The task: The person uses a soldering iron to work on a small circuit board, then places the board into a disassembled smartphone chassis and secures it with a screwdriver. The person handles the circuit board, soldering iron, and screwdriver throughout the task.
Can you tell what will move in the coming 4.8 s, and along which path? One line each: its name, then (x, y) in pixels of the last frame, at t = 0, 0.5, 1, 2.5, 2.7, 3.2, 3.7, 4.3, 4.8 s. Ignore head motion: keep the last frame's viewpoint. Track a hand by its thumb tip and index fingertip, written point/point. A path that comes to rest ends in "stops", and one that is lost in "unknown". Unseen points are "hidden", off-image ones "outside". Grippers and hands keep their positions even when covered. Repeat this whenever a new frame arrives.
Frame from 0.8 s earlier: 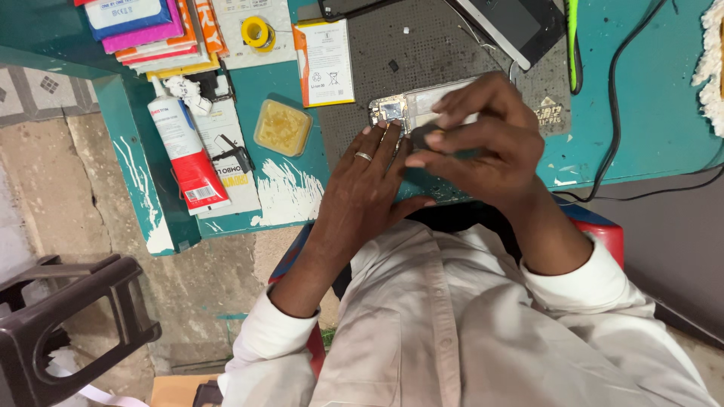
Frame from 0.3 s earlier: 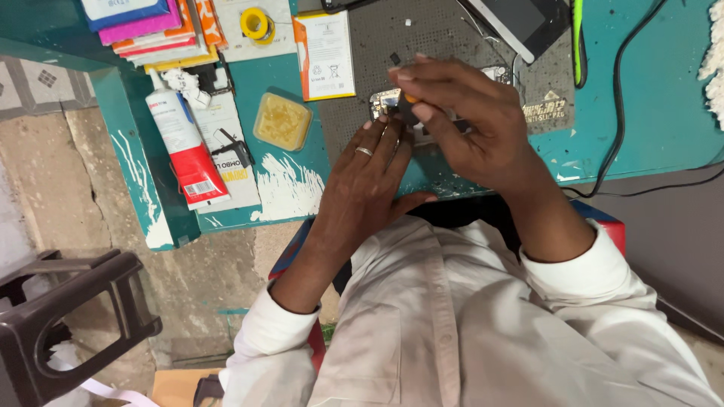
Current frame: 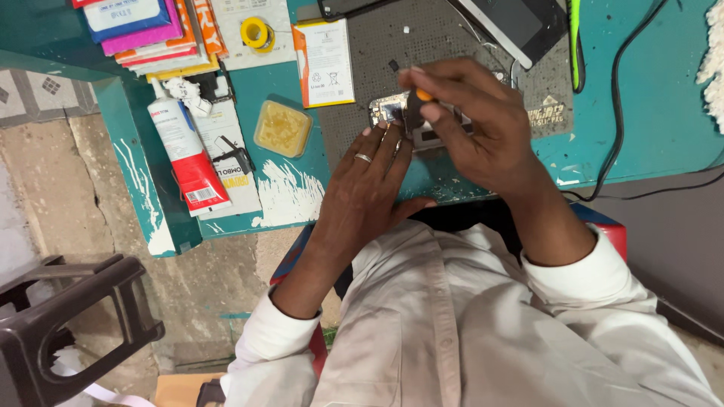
black and orange screwdriver: (417, 106) (436, 105) (486, 89) (559, 62) (553, 63) (543, 63) (543, 62) (533, 51) (533, 51)
left hand: (434, 204)/(404, 141) (435, 202)/(406, 136) (400, 154)/(408, 132) (406, 58)/(410, 48) (405, 80)/(398, 75) (421, 126)/(394, 83) (411, 125)/(388, 78) stops
right hand: (420, 121)/(418, 93) (427, 121)/(437, 82) (492, 105)/(550, 47) (540, 96)/(550, 109) (536, 98)/(546, 106) (529, 97)/(537, 103) (532, 98)/(539, 100) (444, 159)/(460, 114) (446, 157)/(460, 114)

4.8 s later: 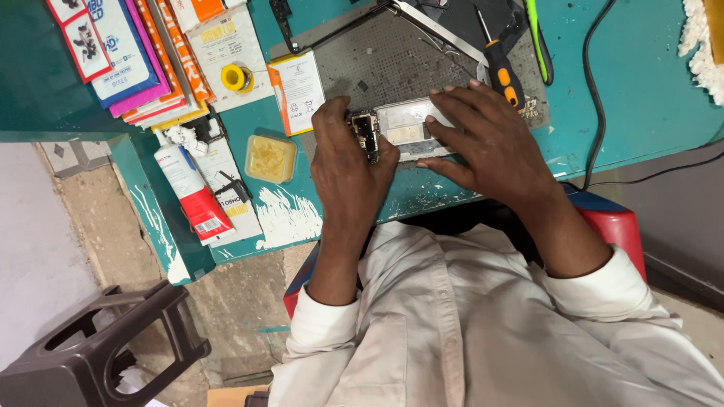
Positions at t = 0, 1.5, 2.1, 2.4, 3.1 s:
disassembled smartphone chassis: (416, 129) (406, 145) stops
left hand: (382, 137)/(345, 97) (373, 165)/(314, 121) (375, 165)/(317, 120) (375, 166)/(319, 120) (365, 167)/(328, 115)
right hand: (422, 165)/(429, 122) (408, 139)/(357, 135) (405, 126)/(356, 127) (407, 128)/(363, 129) (395, 139)/(366, 119)

